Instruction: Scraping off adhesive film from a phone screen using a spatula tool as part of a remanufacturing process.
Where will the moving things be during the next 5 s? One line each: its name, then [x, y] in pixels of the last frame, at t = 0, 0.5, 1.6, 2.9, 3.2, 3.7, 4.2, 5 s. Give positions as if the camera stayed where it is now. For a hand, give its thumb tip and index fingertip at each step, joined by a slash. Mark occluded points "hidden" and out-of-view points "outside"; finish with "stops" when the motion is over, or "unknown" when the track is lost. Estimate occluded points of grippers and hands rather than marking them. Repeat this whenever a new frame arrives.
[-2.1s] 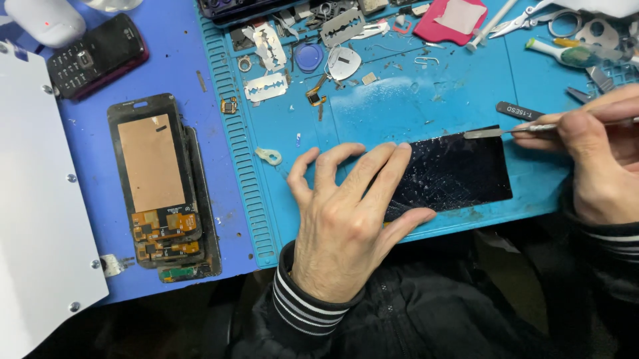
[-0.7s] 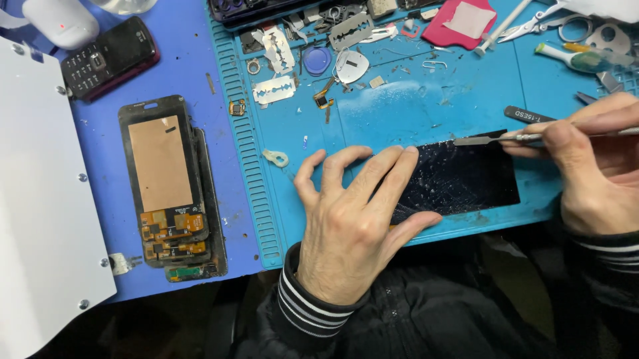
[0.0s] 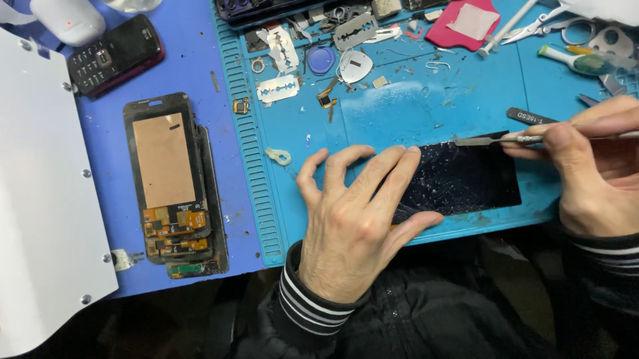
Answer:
metal spatula tool: [545, 139] [565, 138] [544, 143] [548, 148] [544, 155] [515, 153] [512, 152] [507, 152]
left hand: [441, 215]/[414, 153] [440, 214]/[414, 152] [440, 216]/[414, 153] [439, 214]/[412, 152] [440, 213]/[412, 153] [445, 213]/[411, 139] [445, 213]/[409, 142] [444, 214]/[409, 145]
right hand: [568, 114]/[575, 121] [587, 118]/[579, 125] [552, 122]/[546, 131] [544, 136]/[543, 140] [542, 133]/[542, 144] [524, 126]/[520, 144] [517, 125]/[525, 140] [509, 128]/[546, 136]

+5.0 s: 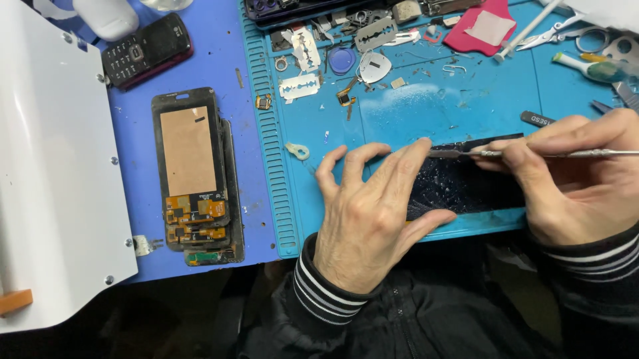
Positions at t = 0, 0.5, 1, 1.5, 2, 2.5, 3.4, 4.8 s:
metal spatula tool: [521, 154] [521, 154] [523, 154] [521, 151] [539, 146] [543, 148] [548, 150] [532, 167]
left hand: [456, 213]/[423, 143] [457, 212]/[424, 142] [458, 212]/[426, 143] [457, 211]/[425, 142] [458, 212]/[425, 141] [459, 214]/[428, 141] [457, 213]/[423, 141] [454, 216]/[415, 131]
right hand: [524, 131]/[561, 138] [524, 133]/[558, 140] [521, 135]/[555, 146] [520, 133]/[557, 146] [558, 124]/[588, 133] [540, 129]/[570, 136] [530, 131]/[562, 138] [514, 153]/[551, 161]

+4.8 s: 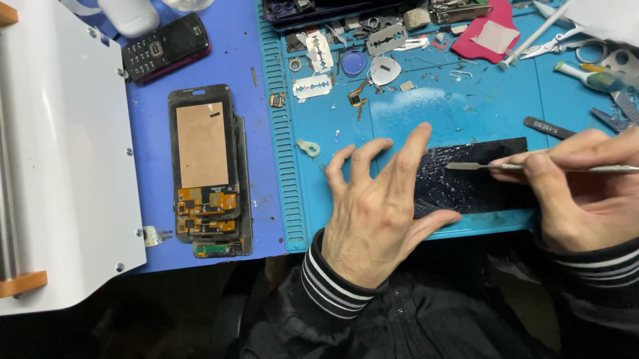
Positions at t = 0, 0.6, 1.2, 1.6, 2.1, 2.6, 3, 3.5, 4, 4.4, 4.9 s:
metal spatula tool: [537, 168] [507, 169] [519, 165] [500, 167] [501, 166] [509, 159] [517, 157] [526, 156] [521, 156] [496, 155] [497, 154]
left hand: [460, 215]/[424, 130] [440, 219]/[395, 129] stops
right hand: [519, 154]/[556, 162] [506, 150]/[521, 164] [512, 148]/[542, 156] [496, 152]/[535, 154] [493, 151]/[536, 155] [502, 147]/[541, 151] [504, 140]/[531, 152] [516, 139]/[541, 147] [502, 138]/[520, 154] [489, 142]/[527, 150] [488, 140]/[526, 148]

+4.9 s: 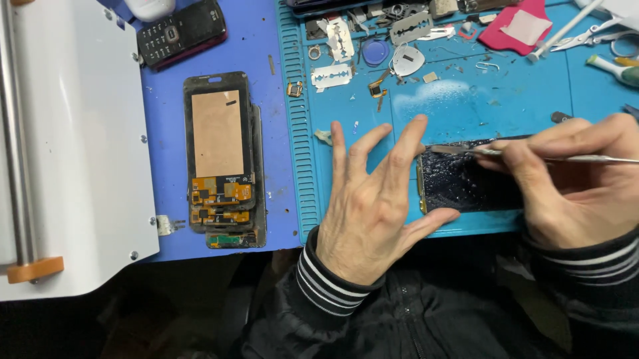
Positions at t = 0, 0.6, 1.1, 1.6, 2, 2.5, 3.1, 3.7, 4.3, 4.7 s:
metal spatula tool: [522, 155] [536, 154] [555, 154] [536, 155] [563, 146] [586, 141] [557, 150] [524, 163] [555, 162] [535, 166]
right hand: [514, 140]/[554, 150] [516, 137]/[558, 144] [548, 141]/[560, 148] [528, 140]/[546, 147] [584, 133]/[610, 128] [605, 129]/[590, 137] [550, 133]/[570, 141] [530, 142]/[565, 144] [547, 150]/[574, 155] [529, 152]/[562, 157]

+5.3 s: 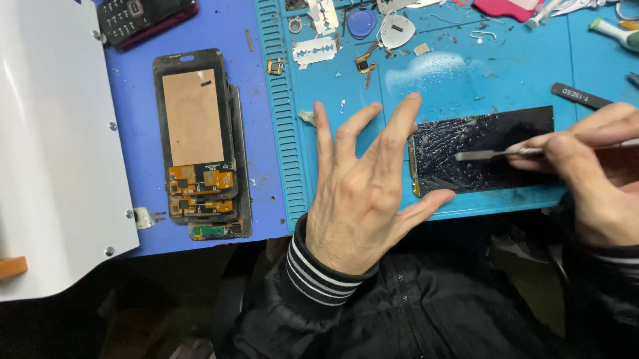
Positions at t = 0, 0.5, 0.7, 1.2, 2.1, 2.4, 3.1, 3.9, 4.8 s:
metal spatula tool: [545, 151] [517, 163] [512, 168] [519, 155] [508, 169] [520, 158] [511, 175] [519, 168] [514, 179]
right hand: [539, 131]/[563, 139] [524, 136]/[526, 159] [518, 139]/[535, 151] [506, 145]/[539, 152] [507, 143]/[501, 162] [508, 145]/[516, 159] [519, 144]/[538, 159] [521, 147]/[525, 154] [524, 148]/[524, 169]

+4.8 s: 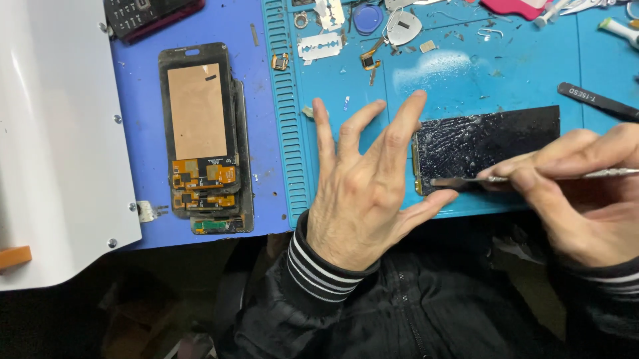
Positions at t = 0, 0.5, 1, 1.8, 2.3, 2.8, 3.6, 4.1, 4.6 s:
metal spatula tool: [523, 177] [555, 154] [533, 177] [538, 156] [514, 178] [527, 153] [514, 166] [532, 129] [503, 119]
left hand: [459, 192]/[415, 99] [461, 194]/[407, 96] [460, 191]/[408, 95] [445, 187]/[421, 97] stops
right hand: [535, 146]/[535, 167] [549, 152]/[554, 160] [539, 150]/[553, 161] [531, 146]/[525, 166] [523, 146]/[518, 161] [517, 144]/[519, 166] [519, 141]/[532, 152] [542, 104]/[543, 94] [499, 109]/[523, 96]

